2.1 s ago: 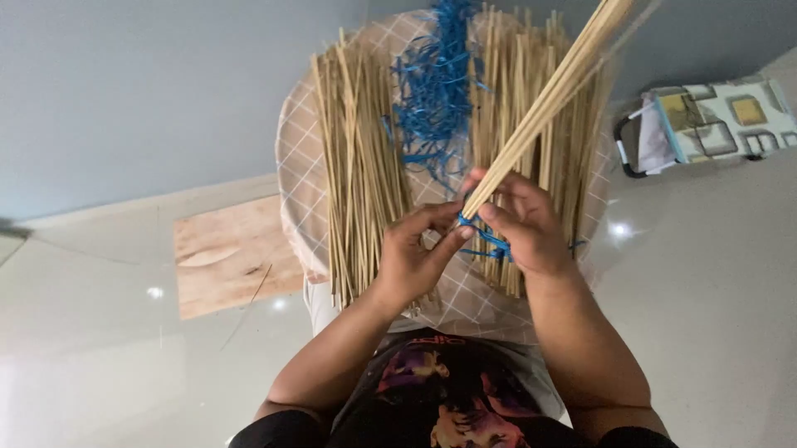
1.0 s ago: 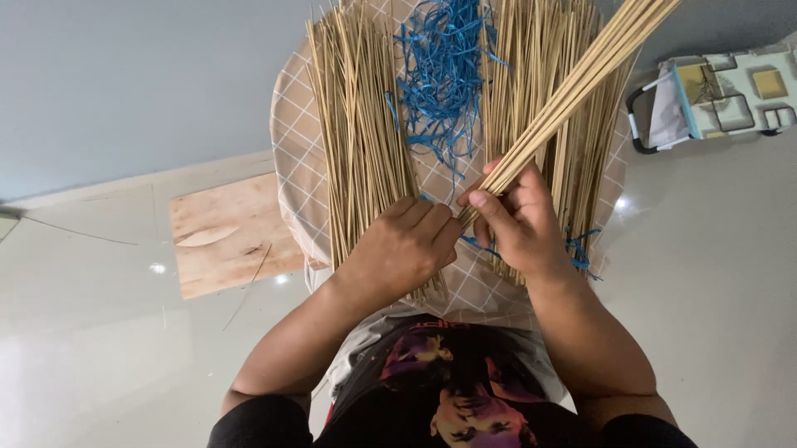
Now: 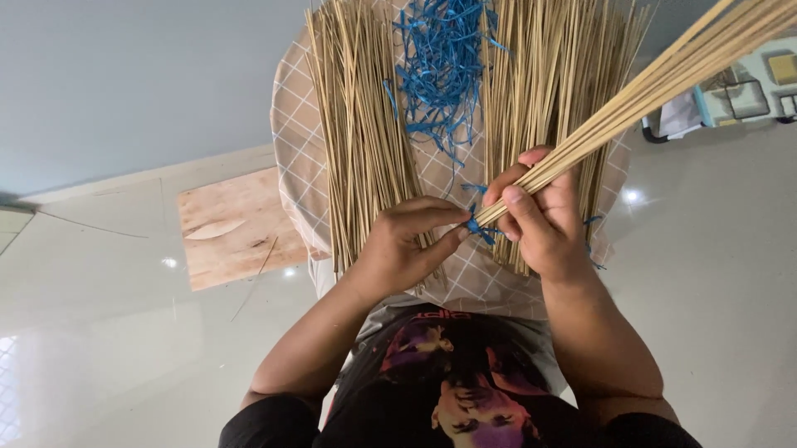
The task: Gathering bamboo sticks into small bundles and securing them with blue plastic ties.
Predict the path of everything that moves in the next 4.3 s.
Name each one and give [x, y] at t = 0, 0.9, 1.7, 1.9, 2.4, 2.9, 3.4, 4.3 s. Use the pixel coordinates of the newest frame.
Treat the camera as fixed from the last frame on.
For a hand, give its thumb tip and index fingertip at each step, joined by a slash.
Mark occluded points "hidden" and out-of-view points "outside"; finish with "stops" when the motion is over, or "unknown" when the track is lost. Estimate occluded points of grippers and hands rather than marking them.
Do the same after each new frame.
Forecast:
bundle of bamboo sticks: [619, 109] [619, 131] [435, 94] [421, 105] [422, 140] hidden hidden hidden
blue plastic tie: [474, 225] [474, 242] [290, 260] [307, 247] [334, 239] [454, 8] hidden hidden
left hand: [462, 233]/[468, 221] [468, 243]/[482, 214] [261, 252]/[269, 249] [281, 238]/[288, 237] [324, 226]/[331, 228] [454, 19]/outside [444, 272]/[451, 266] [434, 311]/[443, 300]
right hand: [515, 190]/[525, 162] [522, 214]/[528, 185] [449, 199]/[448, 181] [429, 186]/[436, 177] [442, 203]/[447, 168] [543, 247]/[544, 226] [569, 208]/[581, 194] [570, 252]/[580, 217]

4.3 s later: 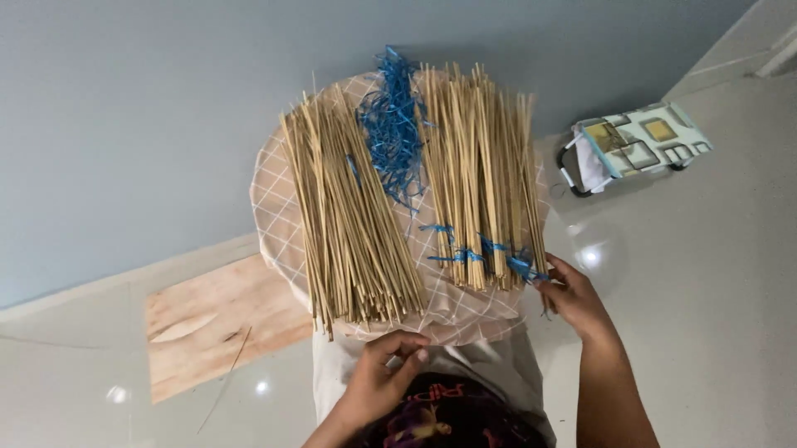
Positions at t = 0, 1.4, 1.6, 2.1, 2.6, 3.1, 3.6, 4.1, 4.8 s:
bundle of bamboo sticks: [529, 199] [461, 212] [454, 222] [401, 226] [396, 210] [442, 207] [363, 198] [371, 212] hidden
blue plastic tie: [533, 273] [471, 313] [464, 321] [451, 332] [438, 322] [264, 328] [261, 329] [258, 339] [369, 90]
left hand: [424, 358]/[431, 346] [471, 325]/[469, 314] [455, 325]/[457, 321] [441, 328]/[442, 324] [409, 309]/[416, 308] [274, 319]/[273, 316] [281, 323]/[278, 314] [285, 312]/[285, 303] [364, 97]/[366, 82]
right hand: [539, 286]/[540, 254] [460, 319]/[481, 275] [455, 320]/[473, 283] [448, 339]/[470, 290] [446, 338]/[444, 290] [464, 315]/[452, 306] [388, 257]/[383, 250] [397, 288]/[402, 254] [487, 326]/[477, 302]

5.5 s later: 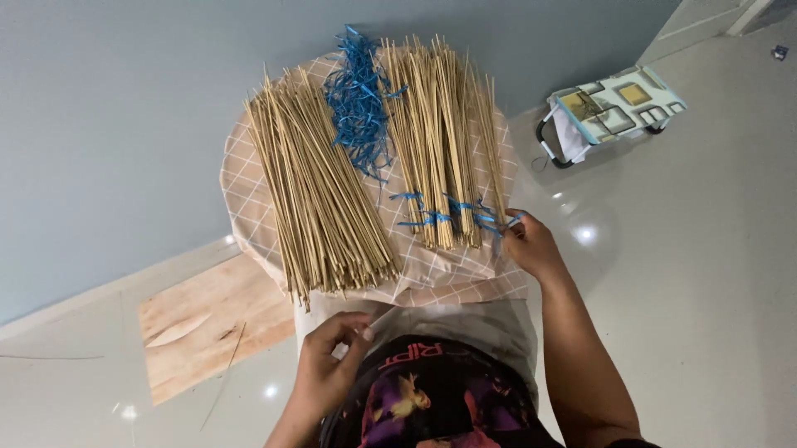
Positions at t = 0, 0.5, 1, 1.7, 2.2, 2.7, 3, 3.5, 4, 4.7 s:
bundle of bamboo sticks: [493, 162] [570, 128] [412, 188] [381, 219] [378, 214] [365, 220] [361, 202] [338, 189] [336, 181] [125, 313]
blue plastic tie: [512, 221] [546, 234] [437, 292] [418, 306] [412, 321] [415, 321] [411, 308] [401, 298] [403, 289] [406, 287]
left hand: [370, 337]/[373, 320] [435, 303]/[438, 291] [433, 302]/[423, 281] [414, 303]/[412, 296] [406, 308]/[408, 308] [414, 286]/[430, 286] [399, 293]/[401, 283] [389, 285]/[398, 280] [392, 282]/[380, 258] [422, 272]/[425, 262]
right hand: [505, 233]/[505, 216] [549, 236]/[550, 205] [453, 298]/[441, 242] [431, 316]/[444, 237] [431, 330]/[437, 255] [424, 337]/[420, 259] [427, 328]/[411, 259] [414, 312]/[402, 276] [433, 298]/[411, 302] [374, 354]/[370, 380]

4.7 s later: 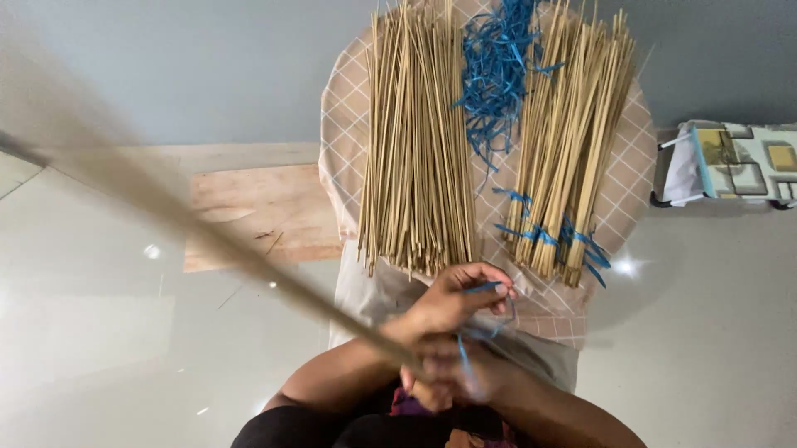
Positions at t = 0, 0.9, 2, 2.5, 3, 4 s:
bundle of bamboo sticks: [212, 236] [464, 89] [465, 156] hidden hidden hidden
blue plastic tie: [486, 311] [294, 246] [440, 173] [491, 76] hidden hidden
bundle of bamboo sticks: hidden hidden hidden hidden [582, 183] [550, 155]
left hand: [501, 295]/[509, 286] [289, 229]/[290, 223] [432, 163]/[437, 157] [488, 79]/[491, 68] [497, 298]/[506, 297] [520, 272]/[517, 234]
right hand: [426, 363]/[411, 383] [487, 216]/[503, 182] [501, 264]/[499, 242] [588, 265]/[601, 246] [536, 265]/[567, 244] [514, 307]/[527, 267]

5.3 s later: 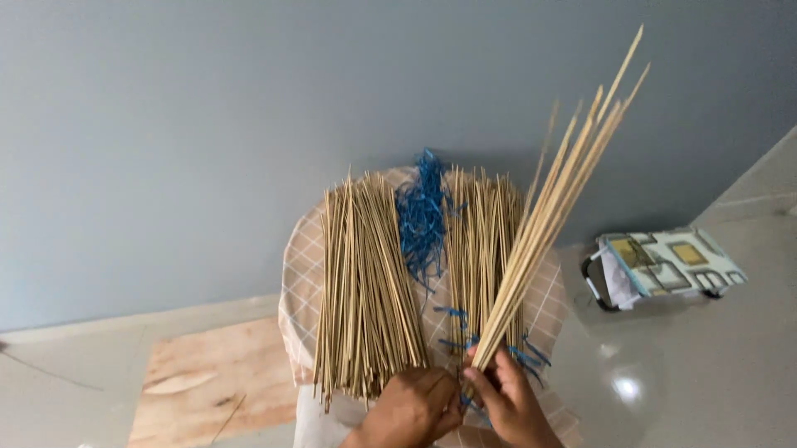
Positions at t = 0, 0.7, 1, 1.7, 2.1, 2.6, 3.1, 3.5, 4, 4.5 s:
bundle of bamboo sticks: [542, 230] [525, 401] [633, 296] [389, 270] [402, 275] hidden hidden hidden hidden hidden
blue plastic tie: [467, 398] [455, 378] [278, 406] [250, 356] [334, 309] [410, 189] hidden hidden hidden hidden
bundle of bamboo sticks: hidden hidden hidden hidden hidden [515, 266] [517, 267] [518, 284] [535, 285] [495, 296]
blue plastic tie: hidden hidden hidden hidden hidden hidden hidden [525, 348] [467, 381] [461, 391]
left hand: [456, 400]/[450, 395] [414, 373]/[416, 378] [256, 372]/[245, 368] [241, 364]/[237, 356] [323, 333]/[322, 310] [409, 199]/[408, 190] [430, 303]/[431, 295] [446, 373]/[449, 361] [464, 387]/[463, 374] [450, 386]/[451, 385]
right hand: [470, 375]/[466, 352] [539, 404]/[543, 389] [518, 360]/[511, 341] [403, 319]/[413, 294] [418, 335]/[428, 305] [510, 363]/[507, 344] [521, 341]/[520, 349] [538, 345]/[521, 340] [480, 366]/[484, 328] [467, 374]/[465, 338]

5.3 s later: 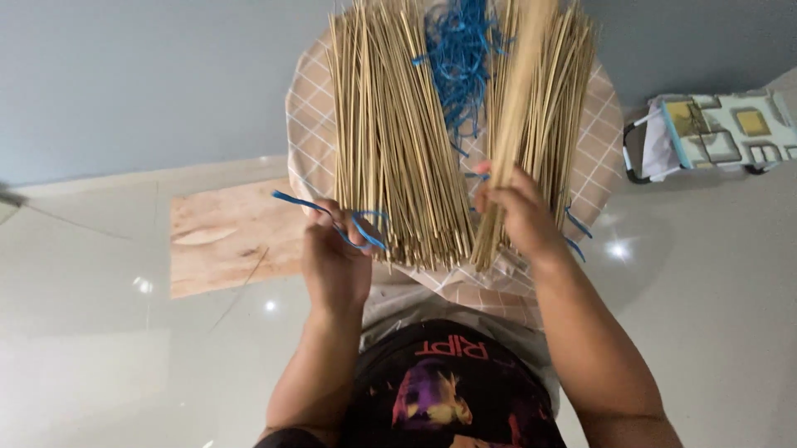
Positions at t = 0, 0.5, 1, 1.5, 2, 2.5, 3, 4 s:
bundle of bamboo sticks: [517, 118] [445, 130] hidden hidden hidden hidden hidden hidden
blue plastic tie: [342, 224] [339, 217] [459, 34] hidden hidden hidden hidden hidden
bundle of bamboo sticks: hidden hidden hidden [579, 141] [597, 151] [591, 185] [638, 218] [418, 146]
blue plastic tie: hidden hidden hidden hidden [541, 258] [512, 282] [466, 265] [353, 184]
left hand: [324, 218]/[330, 217] [324, 215]/[330, 212] [461, 59]/[457, 60] [491, 204]/[486, 193] [537, 306]/[527, 261] [507, 288]/[510, 283] [449, 238]/[457, 243] [332, 205]/[320, 190]
right hand: [490, 193]/[475, 171] [445, 186]/[460, 158] [489, 301]/[481, 270] [532, 192]/[545, 202] [555, 208]/[550, 222] [533, 241]/[527, 217] [561, 256]/[553, 241] [444, 205]/[453, 190]

